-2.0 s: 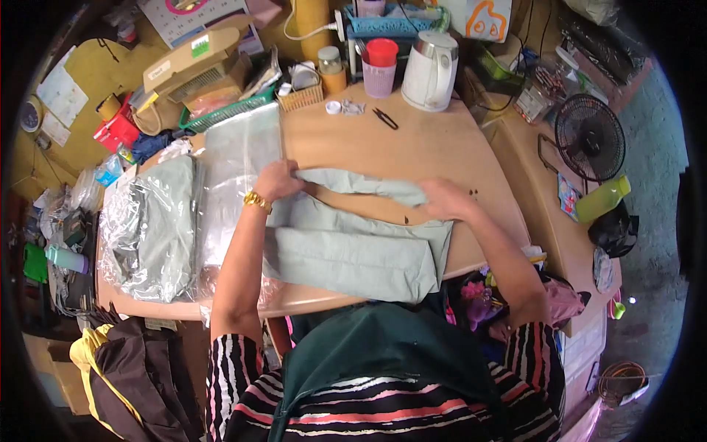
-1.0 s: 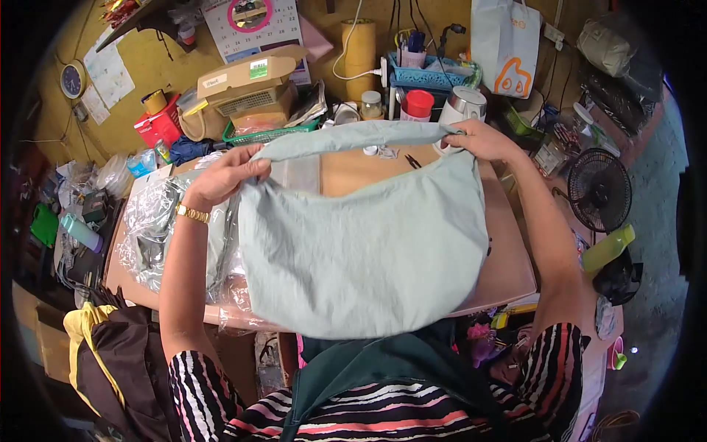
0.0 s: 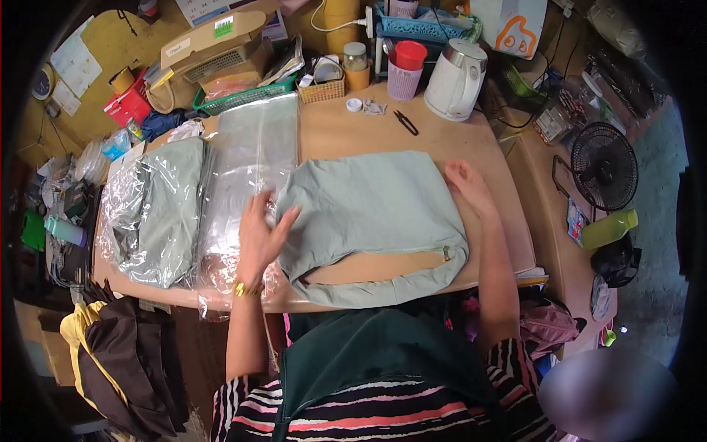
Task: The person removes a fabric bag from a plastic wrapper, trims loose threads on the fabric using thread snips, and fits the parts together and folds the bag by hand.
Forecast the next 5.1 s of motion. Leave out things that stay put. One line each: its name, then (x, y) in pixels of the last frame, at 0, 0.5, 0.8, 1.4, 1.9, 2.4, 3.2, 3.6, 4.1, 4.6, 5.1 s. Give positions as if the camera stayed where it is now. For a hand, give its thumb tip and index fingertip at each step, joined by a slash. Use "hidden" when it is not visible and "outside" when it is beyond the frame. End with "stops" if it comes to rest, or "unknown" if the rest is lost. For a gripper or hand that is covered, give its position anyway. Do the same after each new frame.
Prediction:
pale green fabric shoulder bag: (370, 207) (381, 183) (368, 197) (366, 224) (385, 222) (393, 236) (366, 231) (365, 253) (333, 181) (344, 219) (347, 215)
left hand: (294, 209)/(276, 201) (286, 153)/(280, 154) (307, 244)/(284, 234) (299, 191)/(284, 169) (268, 210)/(267, 208) (318, 205)/(306, 196) (298, 253)/(278, 216) (292, 268)/(273, 224) (261, 244)/(236, 217) (282, 249)/(271, 229) (286, 227)/(280, 223)
right hand: (443, 174)/(443, 171) (471, 127)/(466, 136) (440, 191)/(437, 198) (435, 190)/(438, 186) (472, 234)/(473, 235) (452, 274)/(454, 276) (464, 246)/(465, 239) (440, 216)/(440, 224) (449, 173)/(450, 173) (426, 204)/(426, 203) (429, 190)/(427, 194)

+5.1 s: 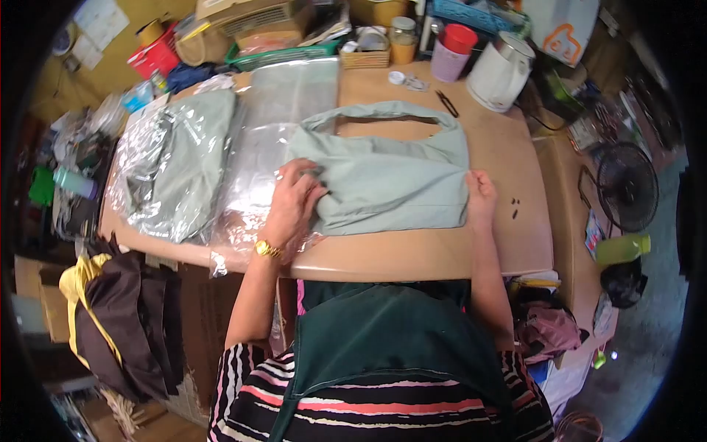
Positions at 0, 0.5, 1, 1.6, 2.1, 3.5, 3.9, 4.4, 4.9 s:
pale green fabric shoulder bag: (384, 185) (383, 190) (383, 188) (372, 196) (375, 201) (404, 203) (395, 202) (453, 193) (406, 213)
left hand: (321, 188)/(315, 183) (296, 162)/(282, 170) (321, 218)/(327, 226) (312, 222)/(290, 210) (307, 190)/(304, 188) (337, 195)/(324, 183) (482, 207)/(480, 193) (524, 144)/(514, 131) (305, 189)/(299, 163)
right hand: (467, 173)/(464, 177) (466, 170)/(466, 179) (306, 185)/(314, 183) (309, 173)/(322, 176) (442, 187)/(454, 195) (503, 203)/(506, 209) (468, 241)/(482, 242) (476, 233)/(494, 215) (499, 231)/(516, 214)

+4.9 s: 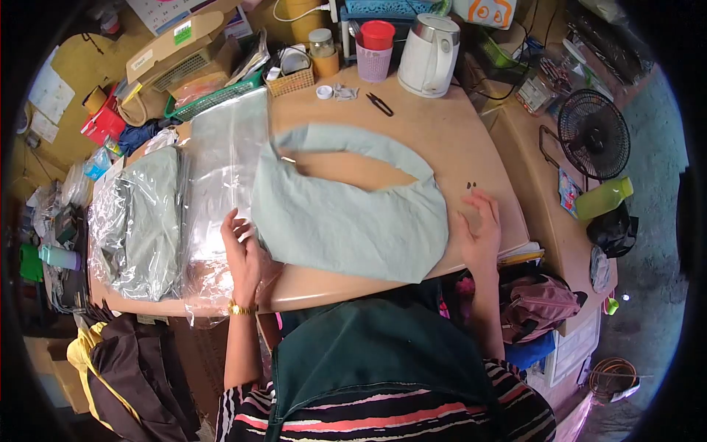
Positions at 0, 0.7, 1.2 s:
pale green fabric shoulder bag: (351, 229) (359, 232) (364, 223)
left hand: (249, 230)/(238, 207) (275, 233)/(269, 222) (297, 210)/(292, 204)
right hand: (452, 224)/(466, 202) (453, 184)/(458, 176) (424, 138)/(430, 131)

